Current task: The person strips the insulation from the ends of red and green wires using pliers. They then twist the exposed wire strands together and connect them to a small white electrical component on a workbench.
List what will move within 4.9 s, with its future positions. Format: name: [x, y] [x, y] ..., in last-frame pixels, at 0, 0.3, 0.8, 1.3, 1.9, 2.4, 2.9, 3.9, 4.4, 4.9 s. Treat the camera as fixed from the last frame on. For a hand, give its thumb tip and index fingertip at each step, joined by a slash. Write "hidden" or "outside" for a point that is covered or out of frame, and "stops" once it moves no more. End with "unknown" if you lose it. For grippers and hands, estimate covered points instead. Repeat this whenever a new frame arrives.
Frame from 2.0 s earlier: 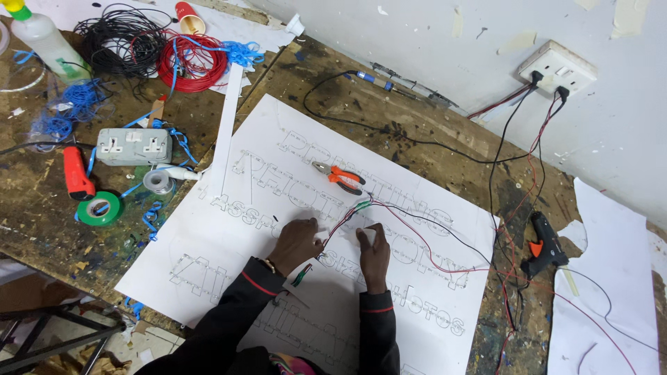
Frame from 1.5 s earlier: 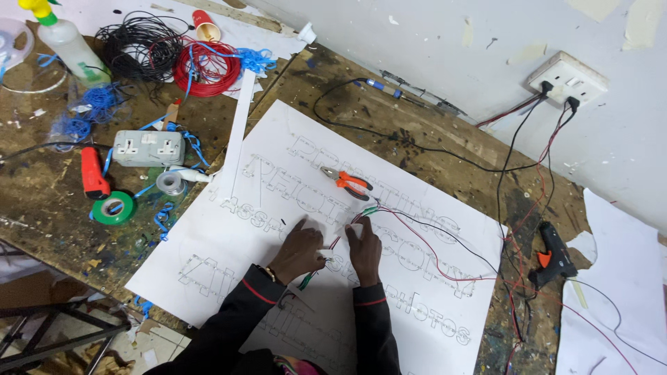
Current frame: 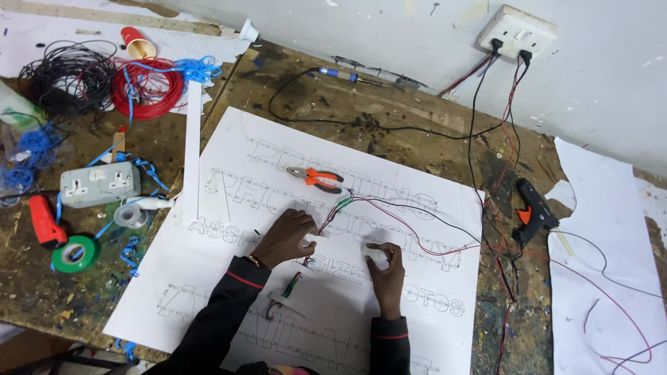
small white glue bottle: [377, 256] [364, 248] [324, 232] [349, 233] [374, 248] stops
short white plastic strip: [311, 239] [295, 223] [284, 232] [290, 227] [317, 241] [320, 229] [321, 237] [324, 249] [323, 245] [322, 242]
left hand: [313, 243]/[313, 236] [295, 229]/[293, 221] [286, 236]/[280, 232] [294, 228]/[290, 224] [316, 244]/[321, 238] [312, 223]/[312, 222] [318, 235]/[318, 236] [325, 240]/[316, 240] [328, 235]/[317, 243] [321, 241]/[318, 244]
right hand: [368, 259]/[379, 248] [361, 251]/[364, 237] [315, 228]/[323, 230] [342, 222]/[345, 223] [389, 274]/[393, 272] [333, 237]/[333, 239] [327, 243]/[329, 243] [329, 242]/[333, 245] stops

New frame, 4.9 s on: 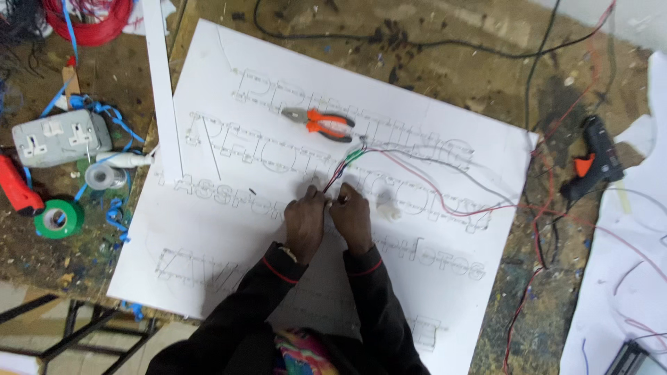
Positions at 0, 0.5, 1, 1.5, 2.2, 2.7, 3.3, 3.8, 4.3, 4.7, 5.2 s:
left hand: [327, 199]/[323, 203] [319, 196]/[317, 195] [303, 195]/[306, 190] [318, 167]/[323, 157] [313, 130]/[314, 113] [350, 161]/[346, 163] [353, 146]/[354, 139] [341, 153]/[363, 151] [332, 154]/[363, 132] [347, 174]/[341, 170] [342, 175]/[342, 173]
right hand: [338, 200]/[342, 203] [341, 198]/[346, 200] [336, 203]/[339, 205] [329, 242]/[334, 248] [382, 157]/[376, 153] [386, 159]/[375, 156] [386, 161]/[375, 158] [385, 158]/[376, 156] [364, 156]/[359, 155] stops

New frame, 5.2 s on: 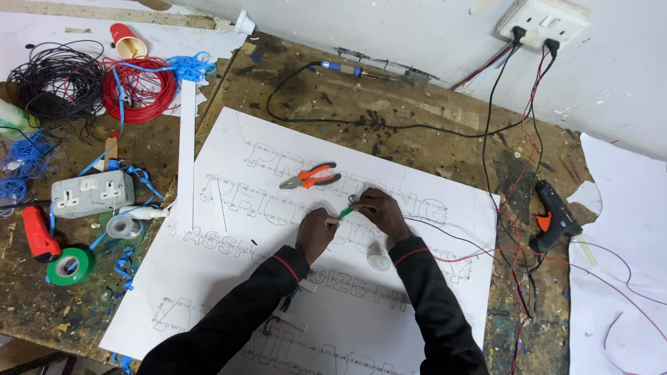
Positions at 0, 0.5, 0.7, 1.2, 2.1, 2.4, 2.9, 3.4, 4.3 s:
right hand: [355, 208]/[351, 205] [351, 207]/[347, 205] [352, 208]/[348, 205] [353, 209]/[349, 206] [354, 209]/[351, 205] [352, 209]/[353, 207] [351, 211]/[353, 208] [311, 201]/[307, 193] [251, 242]/[270, 250]

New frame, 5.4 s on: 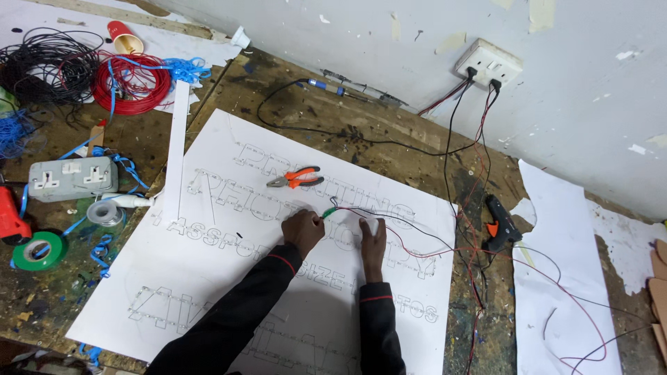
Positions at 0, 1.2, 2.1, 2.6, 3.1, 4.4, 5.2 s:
small white glue bottle: [372, 226] [357, 212] [362, 211] [361, 212] [360, 212] [344, 199] [344, 198]
right hand: [362, 214]/[366, 220] [348, 205]/[354, 212] [353, 206]/[359, 210] [352, 205]/[358, 210] [350, 206]/[356, 210] [336, 193]/[341, 200] [338, 191]/[342, 199]

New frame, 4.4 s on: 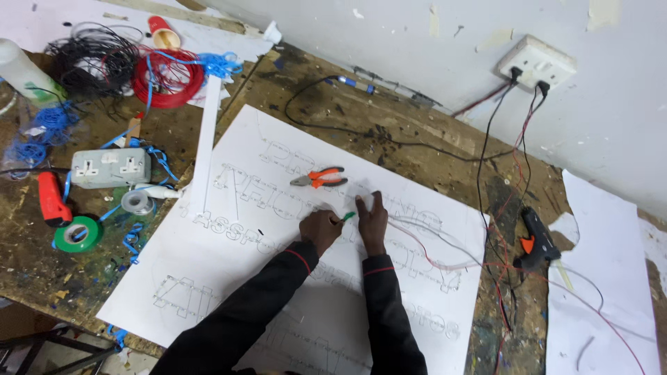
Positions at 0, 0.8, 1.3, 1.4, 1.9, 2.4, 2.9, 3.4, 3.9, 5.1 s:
small white glue bottle: [368, 202] [368, 200] [366, 200] [365, 200] [399, 233] [414, 287] [409, 280] stops
short white plastic strip: [229, 195] [229, 195] [229, 195] [229, 195] [229, 195] [229, 195] [229, 195] [233, 177] [259, 179] [245, 198]
right hand: [360, 195]/[365, 203] [362, 194]/[366, 201] [358, 196]/[364, 202] [358, 195]/[364, 201] [406, 228]/[404, 227] [404, 297]/[433, 286] [228, 190]/[250, 194] [241, 191]/[239, 175] [243, 184]/[245, 179] [255, 205]/[256, 204]

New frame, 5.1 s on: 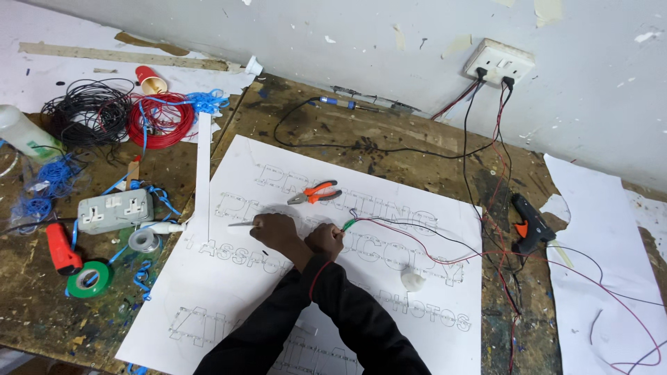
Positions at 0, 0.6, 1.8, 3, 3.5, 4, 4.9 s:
short white plastic strip: [243, 224] [252, 231] [347, 227] [349, 225] [349, 223] stops
left hand: [343, 235]/[340, 235] [343, 236]/[340, 236] [345, 236]/[340, 222] stops
right hand: [254, 230]/[255, 230] [259, 219]/[256, 224] [354, 219]/[356, 219] [358, 228]/[361, 227] [359, 229]/[366, 230] [355, 225]/[360, 225] [353, 224]/[356, 230]

